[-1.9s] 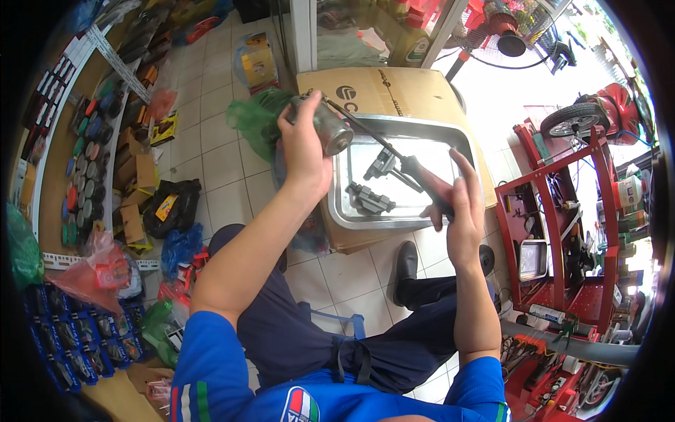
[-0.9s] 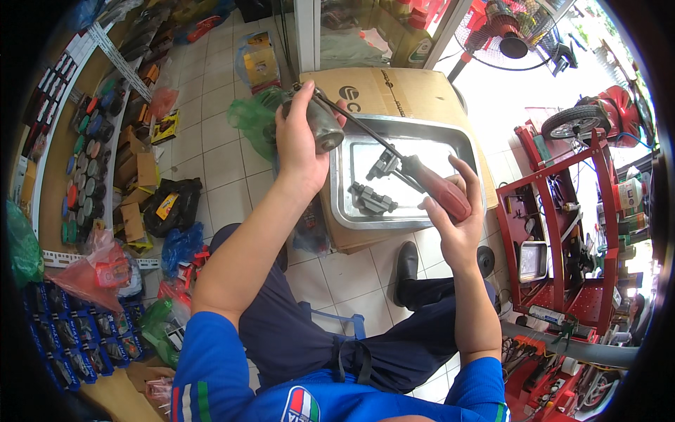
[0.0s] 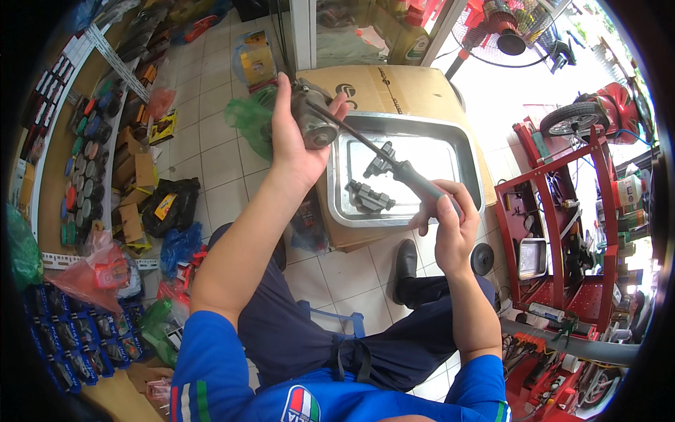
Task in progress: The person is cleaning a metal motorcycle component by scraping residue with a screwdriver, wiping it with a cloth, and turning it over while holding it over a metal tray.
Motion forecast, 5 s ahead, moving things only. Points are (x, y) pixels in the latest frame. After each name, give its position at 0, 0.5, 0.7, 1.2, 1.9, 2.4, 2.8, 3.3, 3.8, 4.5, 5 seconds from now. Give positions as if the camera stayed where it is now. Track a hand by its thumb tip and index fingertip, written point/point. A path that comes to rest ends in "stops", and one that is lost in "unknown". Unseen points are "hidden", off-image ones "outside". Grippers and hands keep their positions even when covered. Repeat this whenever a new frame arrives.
metal starter motor: (313, 115) (314, 115) (314, 115) (316, 117) (319, 120) (319, 121) (322, 121) (320, 119) (308, 110) (337, 117) (344, 119)
red and black screwdriver: (394, 166) (391, 155) (389, 155) (386, 165) (383, 174) (390, 165) (396, 165) (395, 166) (411, 159) (421, 171) (388, 178)
left hand: (277, 75)/(317, 93) (281, 74)/(317, 92) (282, 74)/(317, 94) (286, 78)/(314, 96) (296, 78)/(317, 96) (308, 82)/(317, 95) (314, 84)/(321, 94) (310, 85)/(321, 94) (276, 73)/(314, 85) (302, 82)/(336, 88) (304, 96)/(332, 91)
right hand: (442, 195)/(426, 182) (434, 192)/(422, 178) (433, 191)/(420, 178) (403, 213)/(419, 175) (412, 211)/(435, 167) (432, 203)/(451, 161) (428, 201)/(455, 157) (425, 201)/(440, 164) (432, 198)/(442, 175) (444, 208)/(454, 186) (409, 217)/(424, 193)

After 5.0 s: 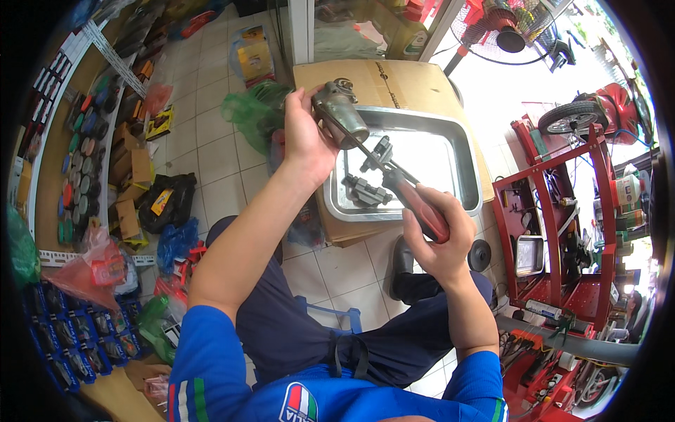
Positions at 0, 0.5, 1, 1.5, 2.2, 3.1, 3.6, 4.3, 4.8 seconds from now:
left hand: (301, 90)/(329, 85) (302, 92)/(332, 82) (302, 91)/(331, 82) (302, 85)/(327, 84) (289, 78)/(322, 81) stops
right hand: (406, 212)/(421, 187) (405, 212)/(423, 186) (404, 212)/(419, 186) (411, 221)/(416, 176) (396, 224)/(408, 178) (394, 220)/(429, 168) (388, 233)/(417, 179) (418, 213)/(439, 168) (423, 218)/(428, 173)

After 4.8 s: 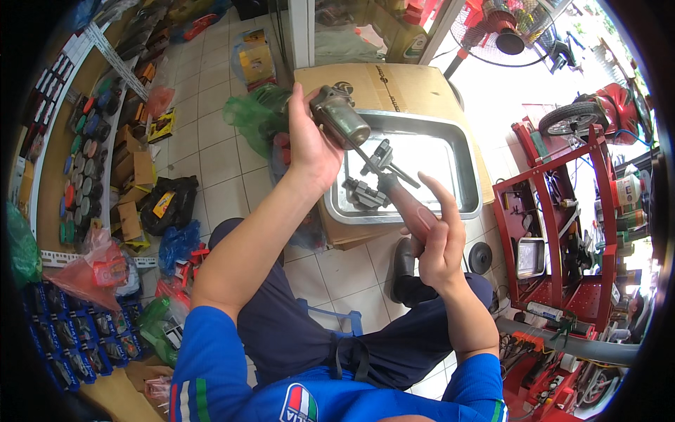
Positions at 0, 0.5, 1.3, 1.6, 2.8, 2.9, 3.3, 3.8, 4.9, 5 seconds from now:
right hand: (422, 220)/(428, 175) (414, 226)/(432, 171) (415, 211)/(443, 169) (416, 215)/(425, 176) (431, 204)/(445, 165) (420, 208)/(447, 163) (414, 206)/(445, 162) (406, 211)/(451, 158) (423, 206)/(444, 158) (448, 203)/(438, 159)

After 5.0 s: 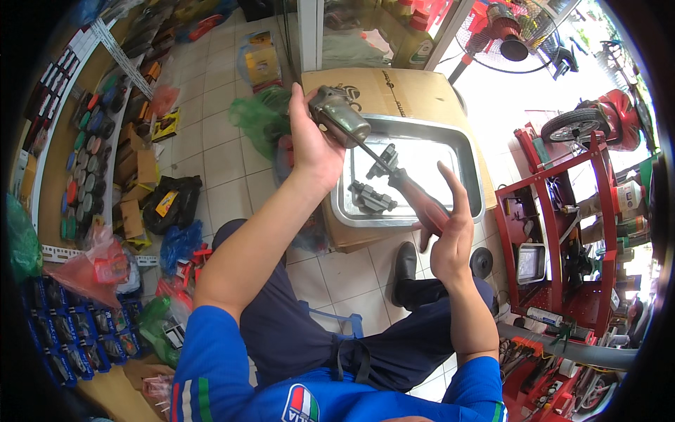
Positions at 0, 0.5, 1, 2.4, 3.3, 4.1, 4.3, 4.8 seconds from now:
right hand: (452, 207)/(443, 165) (418, 217)/(447, 168) (423, 208)/(436, 171) (415, 220)/(442, 173) (422, 219)/(453, 172) (399, 227)/(440, 173) (412, 218)/(445, 171) (407, 222)/(449, 171)

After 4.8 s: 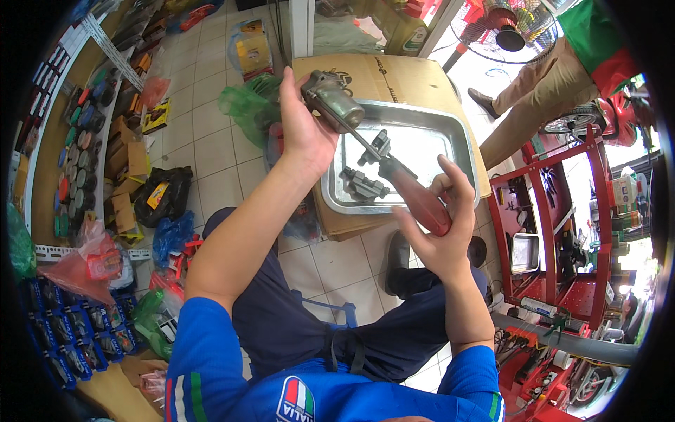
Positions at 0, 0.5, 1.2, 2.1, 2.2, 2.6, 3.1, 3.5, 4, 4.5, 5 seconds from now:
metal starter motor: (332, 101) (329, 102) (327, 97) (343, 120) (349, 123) (381, 152) (402, 146) (405, 145) (427, 134) (418, 140) (392, 142)
red and black screwdriver: (382, 161) (376, 160) (404, 155) (405, 144) (405, 146) (409, 141) (409, 129) (407, 135) stops
left hand: (284, 71)/(317, 74) (281, 71)/(314, 73) (303, 76)/(304, 72) (336, 93)/(340, 90) (345, 98)/(346, 92) (393, 136)/(384, 109) (401, 137)/(398, 118) (404, 132)/(401, 124) (361, 113)/(359, 107) (357, 129)/(353, 120) (375, 120)/(371, 113)
right hand: (400, 209)/(443, 157) (403, 205)/(434, 154) (444, 178)/(459, 150) (415, 172)/(430, 163) (416, 164)/(433, 154) (405, 126)/(385, 123) (429, 118)/(407, 124) (426, 121)/(410, 130) (455, 119)/(436, 121) (440, 117)/(422, 123) (414, 117)/(402, 120)

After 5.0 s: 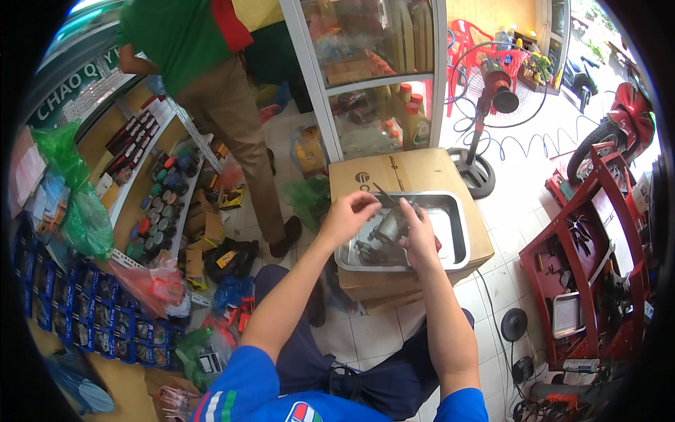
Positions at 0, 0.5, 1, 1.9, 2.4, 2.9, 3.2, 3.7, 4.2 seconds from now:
left hand: (377, 207)/(376, 202) (381, 213)/(383, 206) (393, 213)/(392, 203) (391, 213)/(391, 206) (389, 212)/(388, 206) stops
right hand: (403, 200)/(406, 205) (415, 200)/(408, 202) (426, 200)/(416, 206) (411, 202)/(405, 208) (406, 203)/(407, 211) stops

